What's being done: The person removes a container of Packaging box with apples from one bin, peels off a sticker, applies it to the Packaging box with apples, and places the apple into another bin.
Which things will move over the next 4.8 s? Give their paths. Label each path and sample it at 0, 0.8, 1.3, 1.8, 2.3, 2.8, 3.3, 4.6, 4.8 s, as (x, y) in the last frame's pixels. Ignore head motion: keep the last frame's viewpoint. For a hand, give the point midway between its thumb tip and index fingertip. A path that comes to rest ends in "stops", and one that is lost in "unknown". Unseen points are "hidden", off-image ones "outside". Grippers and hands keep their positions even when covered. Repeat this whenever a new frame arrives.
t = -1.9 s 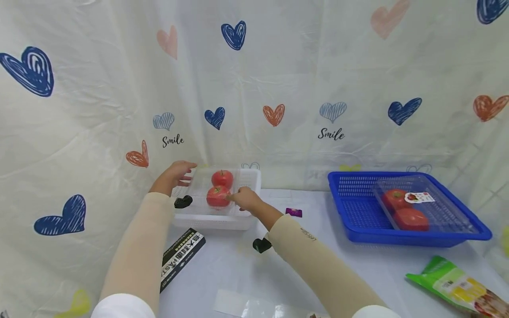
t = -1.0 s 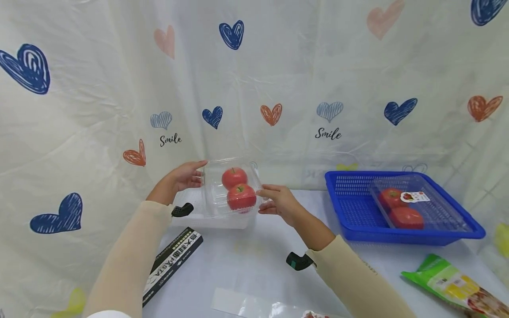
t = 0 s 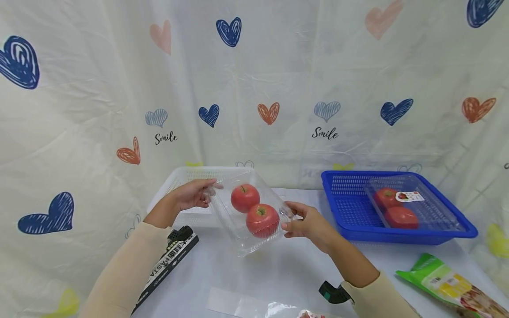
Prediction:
clear plastic box with two apples: (250, 212) (270, 236) (283, 244) (288, 248) (290, 249) (291, 246) stops
white fruit label sticker: (312, 314) (312, 314) (312, 314) (312, 314) (312, 314) (312, 314) (312, 314) (312, 314) (301, 317)
glossy sticker backing strip: (278, 309) (278, 309) (278, 309) (278, 309) (278, 309) (278, 309) (278, 309) (291, 313) (288, 313)
left hand: (226, 185) (234, 216) (245, 244) (251, 252) (255, 256) (260, 253) (260, 251) (284, 314) (285, 317)
right hand: (288, 214) (315, 228) (331, 227) (335, 231) (334, 233) (334, 232) (332, 230) outside outside

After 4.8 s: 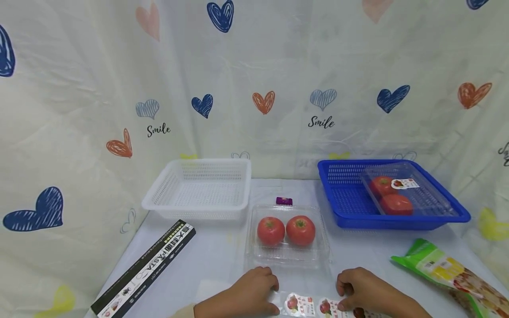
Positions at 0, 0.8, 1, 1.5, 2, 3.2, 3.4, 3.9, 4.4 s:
white fruit label sticker: (300, 306) (297, 304) (295, 305) hidden hidden (329, 309) (317, 288) (311, 266) (303, 242)
glossy sticker backing strip: (286, 303) (284, 303) (282, 304) (273, 308) (275, 309) (285, 301) stops
left hand: (284, 306) (285, 303) (284, 303) (288, 305) (288, 304) (280, 297) (278, 293) (255, 279) (255, 237)
right hand: (348, 305) (337, 305) (323, 304) (286, 316) (290, 315) (325, 296) (326, 277) (320, 253) (306, 233)

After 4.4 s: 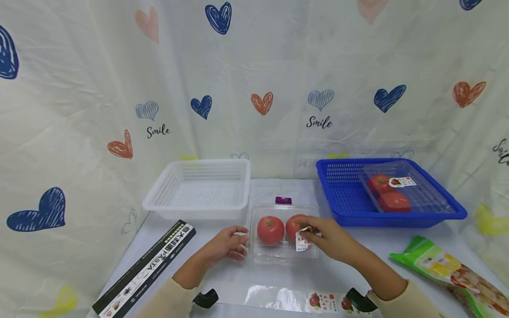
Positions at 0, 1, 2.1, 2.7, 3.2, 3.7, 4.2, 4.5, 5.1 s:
white fruit label sticker: (302, 239) (288, 227) stops
right hand: (305, 231) (291, 218) (288, 222) (294, 226) (288, 228) (286, 224) (287, 219) (289, 216) (295, 217)

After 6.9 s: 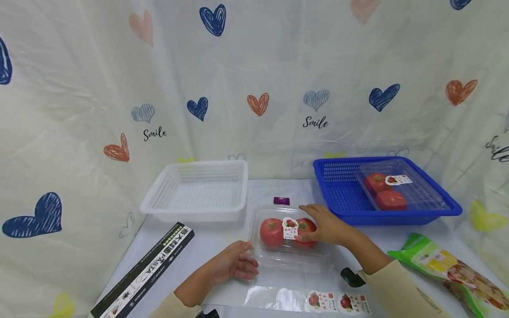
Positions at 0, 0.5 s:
left hand: (257, 248) (258, 232)
right hand: (305, 223) (318, 227)

